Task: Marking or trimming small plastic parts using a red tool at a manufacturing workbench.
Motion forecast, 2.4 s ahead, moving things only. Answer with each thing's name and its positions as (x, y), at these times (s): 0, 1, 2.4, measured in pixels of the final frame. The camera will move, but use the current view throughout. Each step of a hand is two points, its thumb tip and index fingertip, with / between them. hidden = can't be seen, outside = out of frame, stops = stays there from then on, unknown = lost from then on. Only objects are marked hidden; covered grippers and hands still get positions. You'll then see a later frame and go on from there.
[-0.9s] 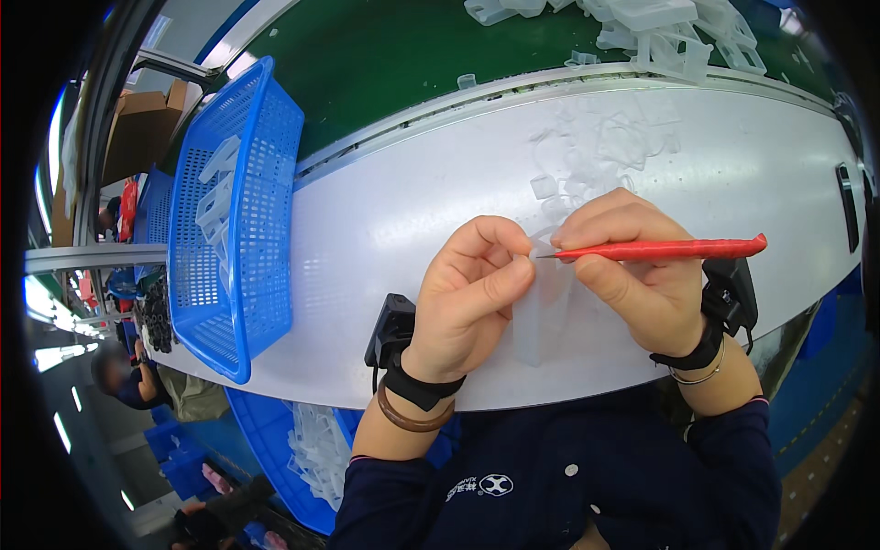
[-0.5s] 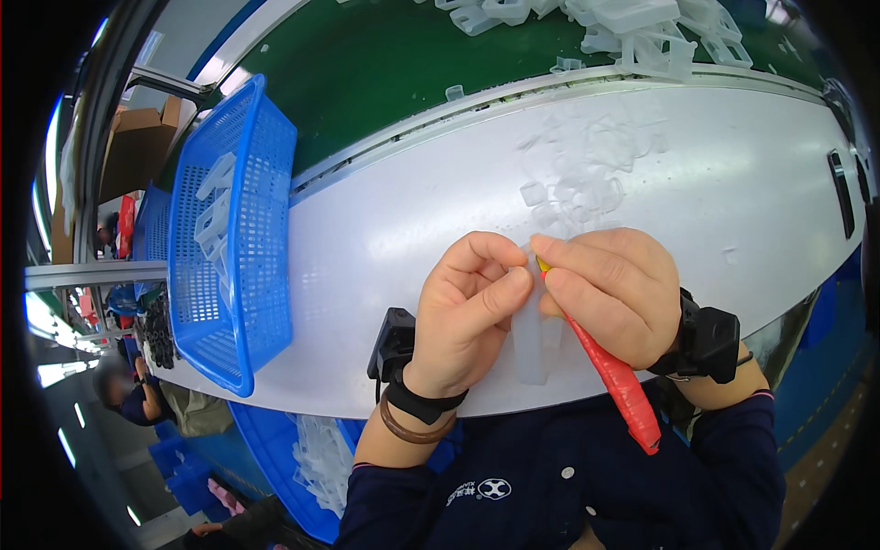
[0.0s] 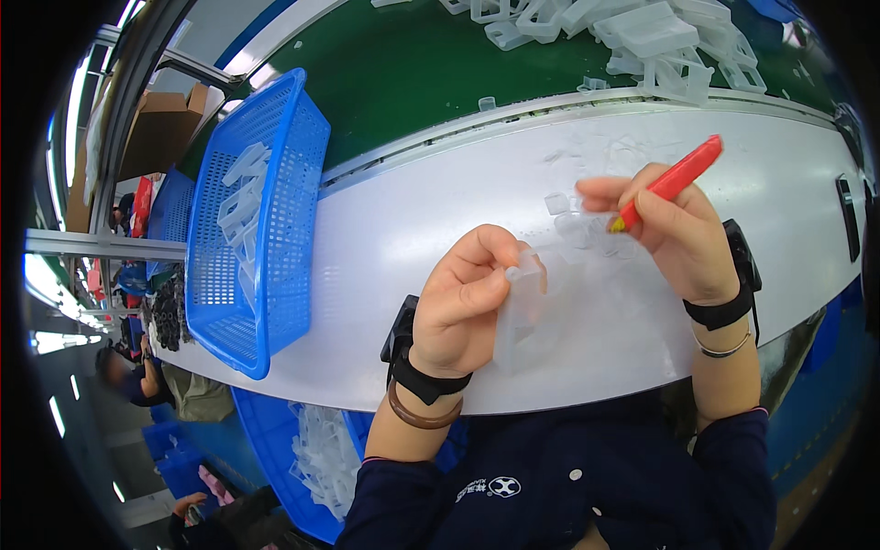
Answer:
red craft knife: (667, 186) (650, 222) (714, 188)
translucent plastic frame part: (520, 308) (566, 237) hidden
left hand: (496, 271)/(504, 260) (557, 289)/(550, 249) (597, 71)/(587, 65)
right hand: (635, 197)/(617, 201) (609, 247)/(595, 246) (675, 158)/(680, 154)

